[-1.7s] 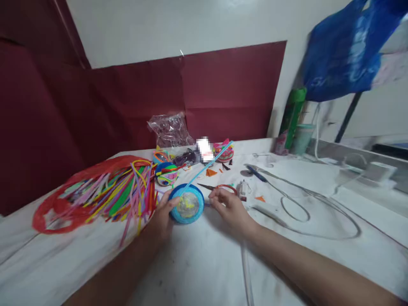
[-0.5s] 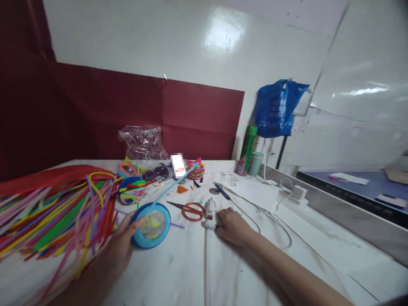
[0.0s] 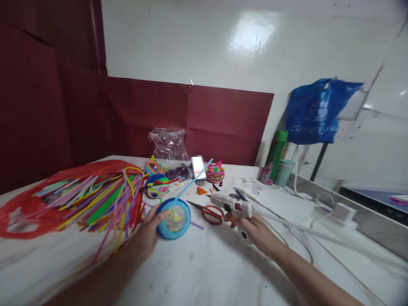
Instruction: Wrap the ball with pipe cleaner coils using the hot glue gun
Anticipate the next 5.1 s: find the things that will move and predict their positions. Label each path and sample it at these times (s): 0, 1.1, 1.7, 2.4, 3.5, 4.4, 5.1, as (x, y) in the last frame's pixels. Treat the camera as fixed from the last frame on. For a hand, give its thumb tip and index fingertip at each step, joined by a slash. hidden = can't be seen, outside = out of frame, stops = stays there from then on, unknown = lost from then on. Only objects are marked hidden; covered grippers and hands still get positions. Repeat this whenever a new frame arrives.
clear ball wrapped in blue pipe cleaners: (173, 218) (179, 224) stops
white hot glue gun: (235, 207) (221, 230) (219, 230) (222, 231) (219, 230) (222, 230) (224, 230)
left hand: (167, 210)/(168, 203) (178, 219)/(174, 205) (178, 219)/(174, 205) (178, 220)/(173, 206) (179, 219)/(175, 206) (179, 219)/(174, 206) (176, 217)/(173, 205)
right hand: (235, 215)/(226, 223) (221, 241)/(212, 244) (222, 242)/(214, 247) (227, 244)/(221, 251) (222, 242)/(215, 248) (226, 242)/(221, 253) (228, 243)/(225, 254)

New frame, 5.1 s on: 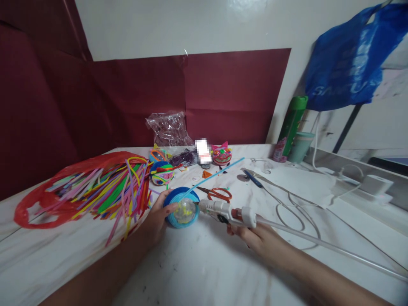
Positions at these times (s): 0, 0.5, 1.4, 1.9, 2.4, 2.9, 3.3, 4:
white hot glue gun: (228, 212) (227, 214) (228, 215) (229, 214) (229, 215) (225, 217) (225, 216) (235, 205)
right hand: (234, 225)/(231, 235) (231, 226)/(226, 237) (234, 227)/(231, 237) (234, 227)/(232, 237) (233, 226)/(229, 237) (230, 228)/(226, 237) (231, 229)/(227, 240) (237, 215)/(234, 220)

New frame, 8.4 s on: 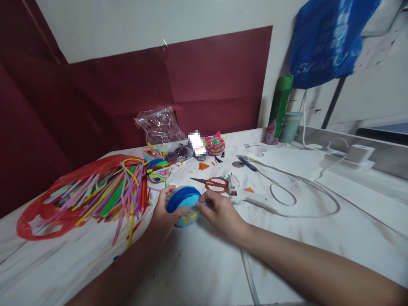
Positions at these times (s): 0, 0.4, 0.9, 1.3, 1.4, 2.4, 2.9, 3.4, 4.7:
left hand: (187, 204)/(175, 188) (186, 204)/(176, 188) (186, 204)/(173, 186) (186, 204)/(174, 186) (188, 206)/(175, 186) (188, 206)/(175, 188) (191, 207)/(178, 188) (188, 205)/(175, 187) (174, 193)/(169, 187)
right hand: (199, 205)/(200, 206) (199, 204)/(200, 207) (199, 204)/(200, 205) (199, 203)/(200, 205) (200, 203)/(201, 206) (199, 205)/(200, 208) (200, 207)/(200, 208) (200, 204)/(201, 207) (218, 175)/(216, 170)

